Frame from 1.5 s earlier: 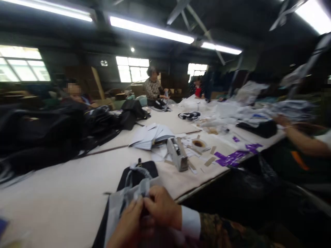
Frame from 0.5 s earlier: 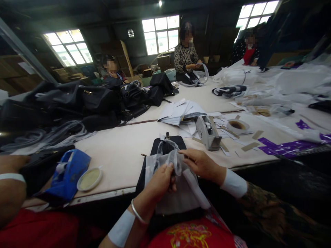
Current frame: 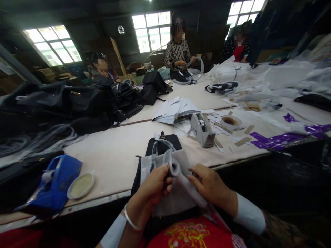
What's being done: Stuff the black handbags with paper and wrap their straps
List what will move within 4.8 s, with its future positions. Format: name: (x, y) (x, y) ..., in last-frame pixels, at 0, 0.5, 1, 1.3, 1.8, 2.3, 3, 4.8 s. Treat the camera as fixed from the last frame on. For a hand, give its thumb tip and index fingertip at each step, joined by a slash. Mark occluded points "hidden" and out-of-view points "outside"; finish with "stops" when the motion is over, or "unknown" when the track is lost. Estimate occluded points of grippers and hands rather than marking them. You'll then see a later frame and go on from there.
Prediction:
plastic-wrapped handbag strap: (174, 166) (170, 158) (171, 161) (173, 163) (173, 163) (167, 161) (167, 165) hidden
white foam wrap roll: (192, 192) (192, 192) (192, 192) (192, 191) (191, 190) (190, 189) (181, 189) hidden
left hand: (170, 162)/(171, 171) (165, 156)/(164, 165) (173, 163)/(171, 173) (172, 161)/(171, 171) (177, 169)/(175, 175) (171, 169)/(169, 175) (174, 177)/(176, 181) unknown
right hand: (189, 176)/(187, 171) (177, 161)/(175, 158) (185, 159)/(179, 156) (181, 175)/(179, 176) (183, 175)/(182, 179) (195, 204)/(194, 198) (183, 194)/(188, 200) unknown

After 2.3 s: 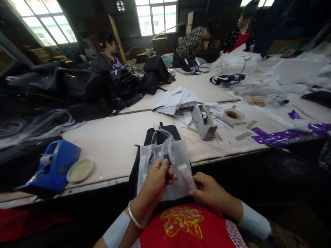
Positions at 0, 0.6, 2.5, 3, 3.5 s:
white foam wrap roll: (187, 178) (180, 179) hidden (178, 168) (178, 168)
left hand: (170, 159)/(168, 165) (173, 167)/(174, 171) unknown
right hand: (191, 193)/(191, 187) (181, 183)/(185, 189) unknown

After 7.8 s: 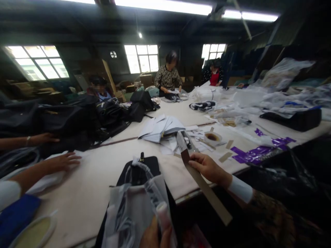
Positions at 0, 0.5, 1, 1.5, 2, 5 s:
plastic-wrapped handbag strap: (154, 195) (152, 200) (152, 199) (152, 199) (151, 200) (154, 207)
white foam wrap roll: (164, 219) (163, 229) (164, 228) (164, 230) (164, 231) (168, 239)
white paper strip with brown backing: (204, 185) (181, 214) (216, 219) (207, 234) hidden hidden
left hand: (167, 223)/(166, 216) (167, 235)/(167, 234) (170, 233)/(169, 235) (169, 233)/(169, 230) (168, 235)/(168, 233) (169, 244)/(168, 243)
right hand: (189, 161)/(189, 162) (186, 210)/(184, 214) (192, 189)/(192, 184) (191, 196)/(183, 184) (187, 182)/(188, 184) (171, 223)/(173, 227)

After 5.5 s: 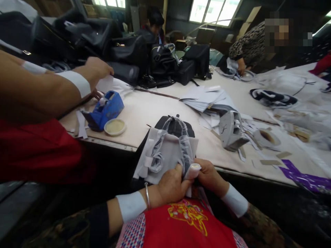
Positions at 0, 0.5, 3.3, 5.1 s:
left hand: (191, 180)/(186, 174) (187, 183)/(186, 179) (181, 170)/(177, 177) unknown
right hand: (192, 169)/(192, 176) (183, 175)/(188, 174) (182, 166)/(186, 171) unknown

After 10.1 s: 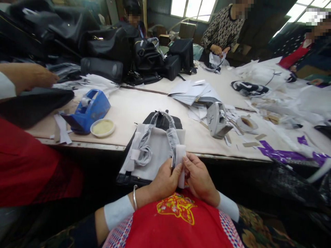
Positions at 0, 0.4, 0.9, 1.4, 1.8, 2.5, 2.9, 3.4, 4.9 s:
plastic-wrapped handbag strap: (173, 143) (172, 142) (171, 142) (170, 142) (170, 142) (169, 141) (168, 137) (169, 142) (174, 146)
white foam wrap roll: (180, 162) (179, 158) (178, 160) (178, 162) (176, 168) (176, 167) (175, 171) hidden (180, 163)
white paper strip with brown backing: hidden (191, 169) hidden hidden hidden (170, 166) hidden hidden (178, 163)
left hand: (182, 163)/(183, 163) (181, 161)/(181, 173) unknown
right hand: (183, 157)/(180, 155) (194, 158)/(191, 151) unknown

